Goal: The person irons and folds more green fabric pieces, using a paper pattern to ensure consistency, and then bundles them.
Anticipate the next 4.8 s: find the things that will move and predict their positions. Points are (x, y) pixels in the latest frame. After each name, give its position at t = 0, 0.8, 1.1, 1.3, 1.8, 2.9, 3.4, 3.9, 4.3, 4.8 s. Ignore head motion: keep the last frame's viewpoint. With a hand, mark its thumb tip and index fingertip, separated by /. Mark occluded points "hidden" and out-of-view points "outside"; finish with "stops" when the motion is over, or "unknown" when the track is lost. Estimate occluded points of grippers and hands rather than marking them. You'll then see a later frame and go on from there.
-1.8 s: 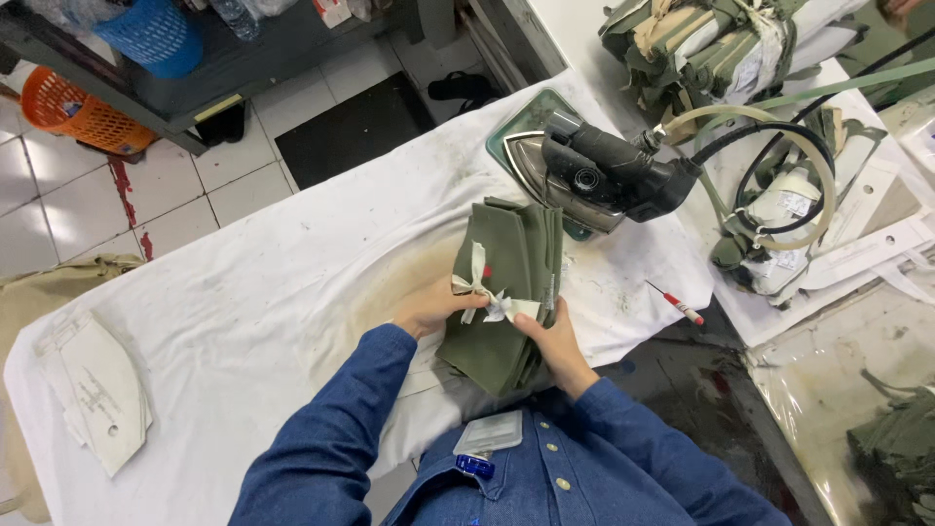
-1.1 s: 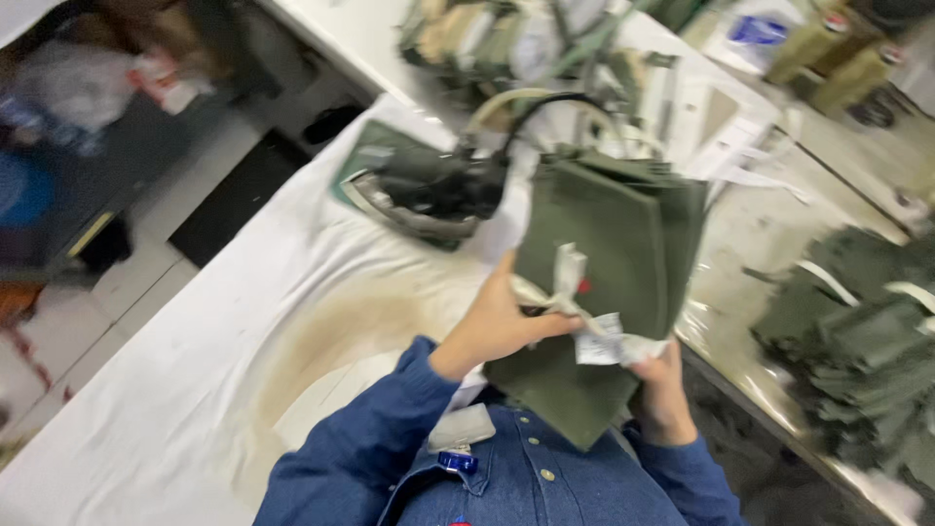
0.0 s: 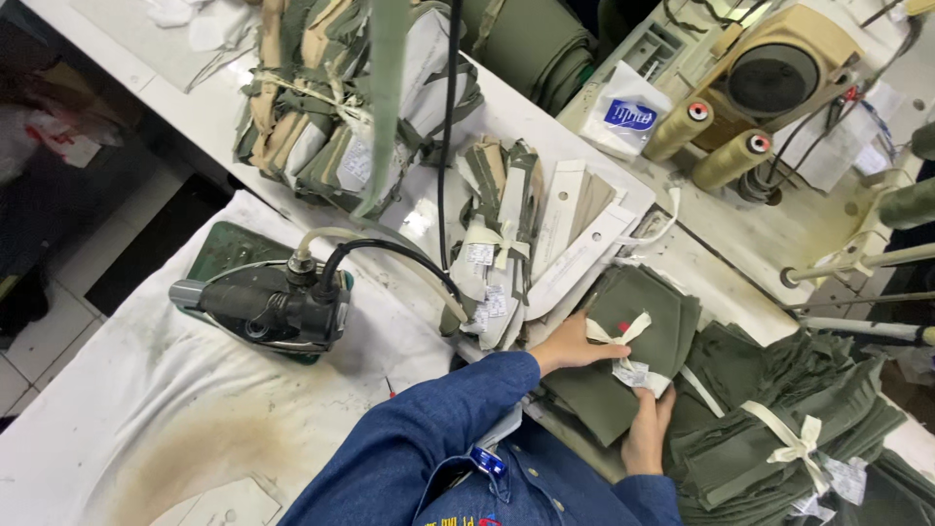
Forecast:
bundle of green, white and tan fabric rolls: (494, 241) (485, 230) (521, 231) (553, 238) hidden outside outside outside outside hidden
curved paper pattern with tabs: (219, 507) (219, 507) (219, 507) (219, 507) (219, 507) (219, 507) (264, 495) (205, 524) (362, 414) (306, 341)
stack of curved paper patterns: outside outside outside outside outside outside outside outside (325, 432) (278, 336)
cream fabric tie strip: (494, 238) (533, 232) (551, 230) (565, 228) hidden outside outside hidden hidden hidden
left hand: (629, 360)/(616, 336) (486, 443)/(485, 390) (416, 468)/(418, 418) (390, 469)/(395, 422) outside/(276, 502) outside outside outside (334, 481)/(313, 449) (300, 396)/(271, 369)
right hand: (642, 395)/(659, 374) (459, 246)/(526, 203) (520, 232)/(554, 196) (595, 282)/(579, 313) unknown

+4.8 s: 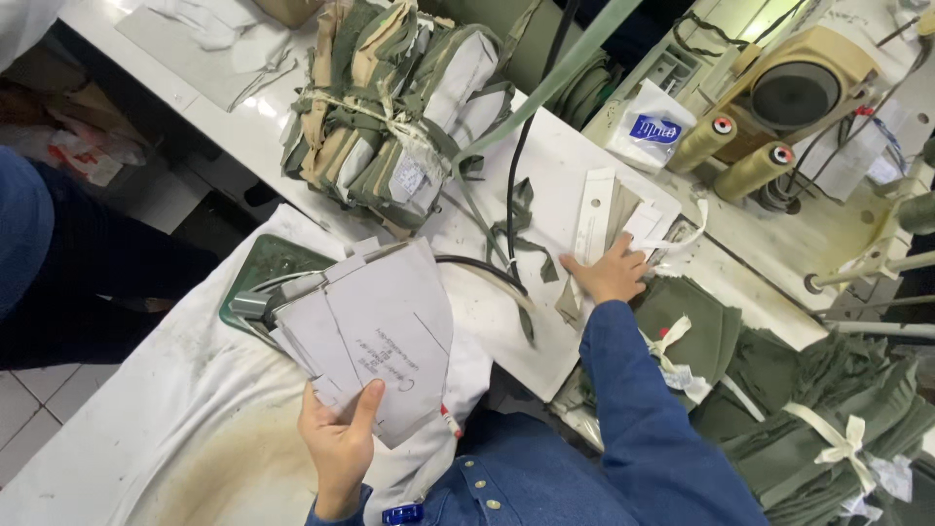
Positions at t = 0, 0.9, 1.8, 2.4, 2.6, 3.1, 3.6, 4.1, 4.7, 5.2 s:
curved paper pattern with tabs: (373, 339) (630, 267) (751, 360) (752, 310) (650, 280) (575, 284) (580, 296) stops
stack of curved paper patterns: (351, 333) (613, 265) (737, 354) (741, 310) (646, 284) (569, 288) (575, 298) stops
stack of long cardboard pattern strips: (614, 234) (694, 277) (806, 382) (830, 337) (734, 286) (635, 276) (701, 328) (646, 307) (628, 213) (628, 217)
green and white fabric scraps: (520, 241) (520, 241) (595, 227) (640, 227) (512, 253) (471, 302) (622, 298) (590, 340) (539, 331) (528, 330)
left hand: (377, 389)/(346, 365) (607, 298)/(594, 277) (635, 271)/(607, 214) (609, 223)/(629, 222) (480, 249)/(527, 250) (525, 304)/(486, 321) (654, 292)/(646, 275) (605, 341)/(591, 340) (550, 348)/(531, 312) (529, 346)/(521, 326)
right hand: (563, 263)/(629, 240) (679, 288)/(676, 287) (738, 384)/(764, 364) (737, 333)/(764, 338) (653, 302)/(692, 305) (599, 307)/(640, 298) (622, 390)/(648, 348) (612, 328)/(617, 313) (582, 261)/(636, 247) (584, 259)/(638, 251)

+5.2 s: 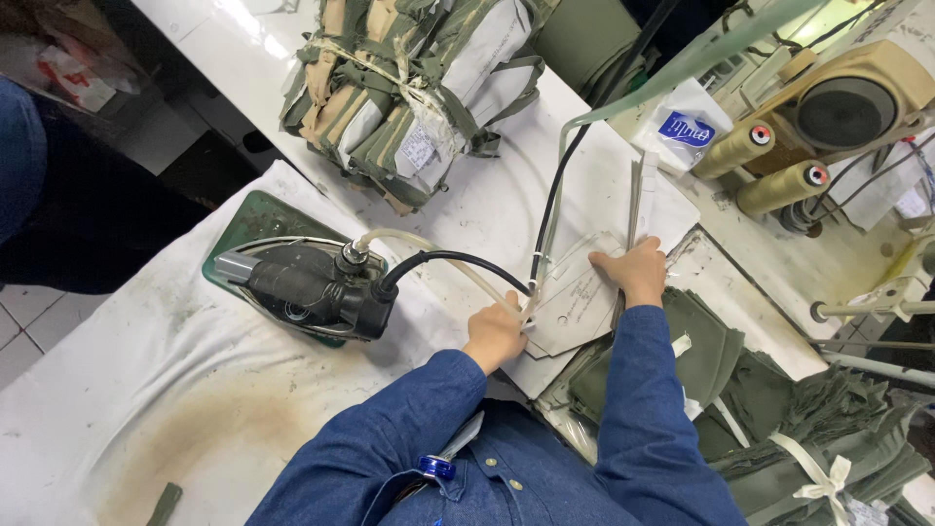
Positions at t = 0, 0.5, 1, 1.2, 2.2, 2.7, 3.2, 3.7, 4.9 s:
stack of long cardboard pattern strips: (640, 219) (457, 317) (207, 450) outside (161, 448) (193, 423) outside outside outside
green and white fabric scraps: (520, 324) (439, 425) outside outside outside outside hidden hidden hidden
left hand: (519, 342)/(513, 320) (470, 433)/(470, 406) outside outside outside outside outside outside outside

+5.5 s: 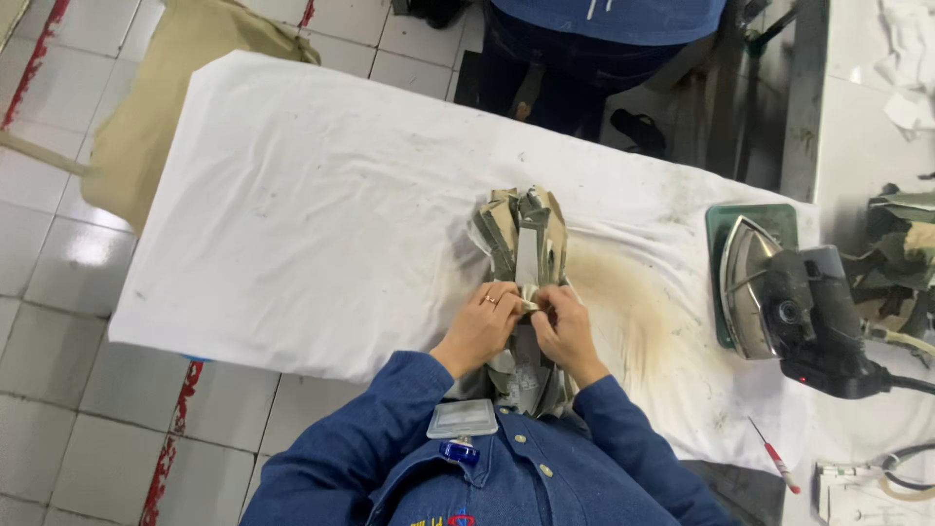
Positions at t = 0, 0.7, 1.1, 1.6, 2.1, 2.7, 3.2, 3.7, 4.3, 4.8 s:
bundle of green, white and tan fabric rolls: (526, 300) (526, 300) (523, 296) (527, 299) (542, 302) (520, 283) (375, 247) (268, 159) (266, 155) (262, 152)
cream fabric tie strip: (529, 304) (576, 318) (556, 292) stops
single white and green fabric roll: hidden hidden hidden (576, 304) (582, 310) (588, 285) (395, 238) (299, 150) (294, 159) (301, 152)
left hand: (521, 314)/(512, 317) (402, 303)/(372, 274) (507, 311)/(479, 271) (512, 333)/(478, 274) (546, 297)/(507, 296) (487, 302)/(498, 301) (415, 258)/(383, 225) (270, 168)/(225, 131) (250, 180)/(199, 135) (245, 176)/(202, 113)
right hand: (539, 317)/(537, 311) (613, 333)/(639, 307) (505, 339)/(565, 276) (558, 340)/(573, 283) (568, 329)/(576, 299) (602, 296)/(579, 294) (403, 270)/(396, 207) (270, 181)/(304, 140) (265, 181)/(306, 153) (282, 164)/(309, 166)

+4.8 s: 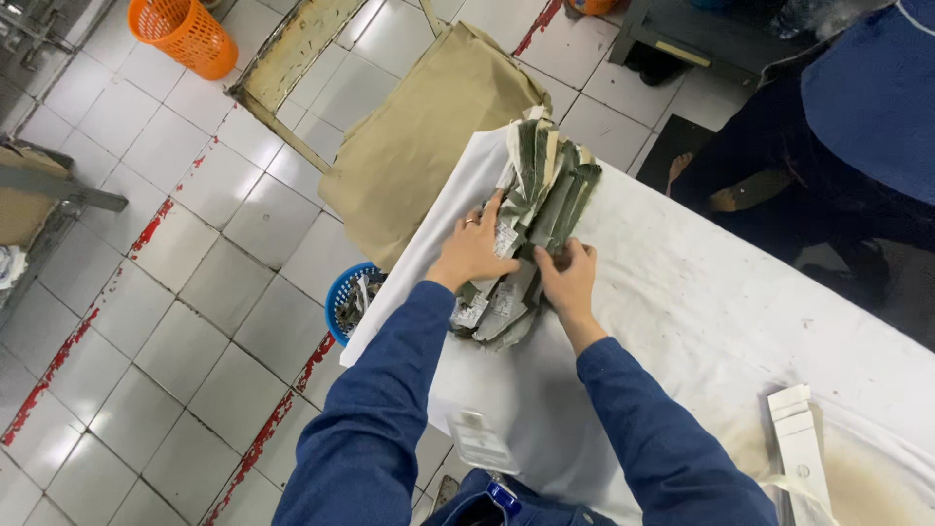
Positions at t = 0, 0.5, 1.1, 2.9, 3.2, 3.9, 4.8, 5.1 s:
bundle of green, white and tan fabric rolls: (522, 234) (513, 232) (522, 259) stops
single white and green fabric roll: (555, 241) (625, 299) (674, 373) (723, 435) (709, 457) (712, 450) outside outside
left hand: (520, 272)/(499, 198) (524, 237)/(479, 193) (547, 280)/(512, 201) (786, 503)/(780, 451) outside/(779, 506) outside outside outside/(775, 508)
right hand: (540, 254)/(560, 259) (641, 305)/(654, 298) (690, 375)/(707, 357) outside unknown

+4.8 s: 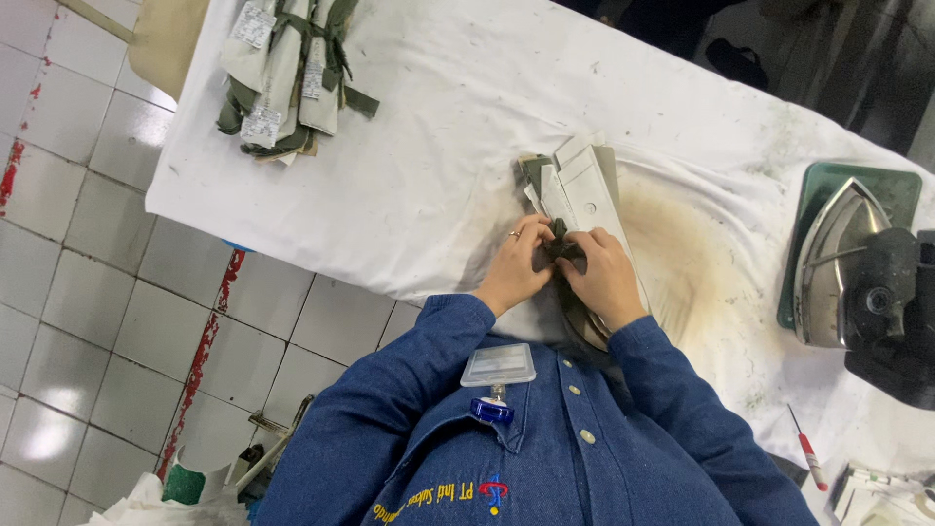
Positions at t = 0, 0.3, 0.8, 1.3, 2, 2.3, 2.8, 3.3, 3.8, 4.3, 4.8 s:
stack of long cardboard pattern strips: (596, 219) (596, 219) (596, 219) (596, 219) (596, 219) (599, 233) (591, 224) (718, 226) (655, 211) (665, 229) (668, 231)
single white and green fabric roll: (560, 248) (561, 248) (582, 251) (613, 246) (545, 195) (497, 204) (533, 221) (547, 226) stops
single long white pattern strip: hidden hidden hidden hidden hidden hidden hidden (751, 249) (877, 278) (816, 258) (769, 249)
left hand: (552, 273)/(550, 247) (553, 271)/(549, 226) (568, 243)/(541, 193) (605, 285)/(536, 191) (561, 270)/(547, 228) (510, 269)/(494, 232) (541, 290)/(528, 249) (676, 291)/(677, 247) (671, 266)/(707, 244) (673, 295)/(667, 275) (688, 305)/(663, 294)
right hand: (561, 270)/(568, 248) (572, 256)/(573, 252) (583, 286)/(591, 234) (638, 279)/(619, 224) (667, 250)/(670, 186) (617, 296)/(644, 265) (591, 290)/(634, 268) (673, 306)/(731, 269) (808, 305)/(830, 289) (719, 295)/(753, 270) (673, 274)/(698, 265)

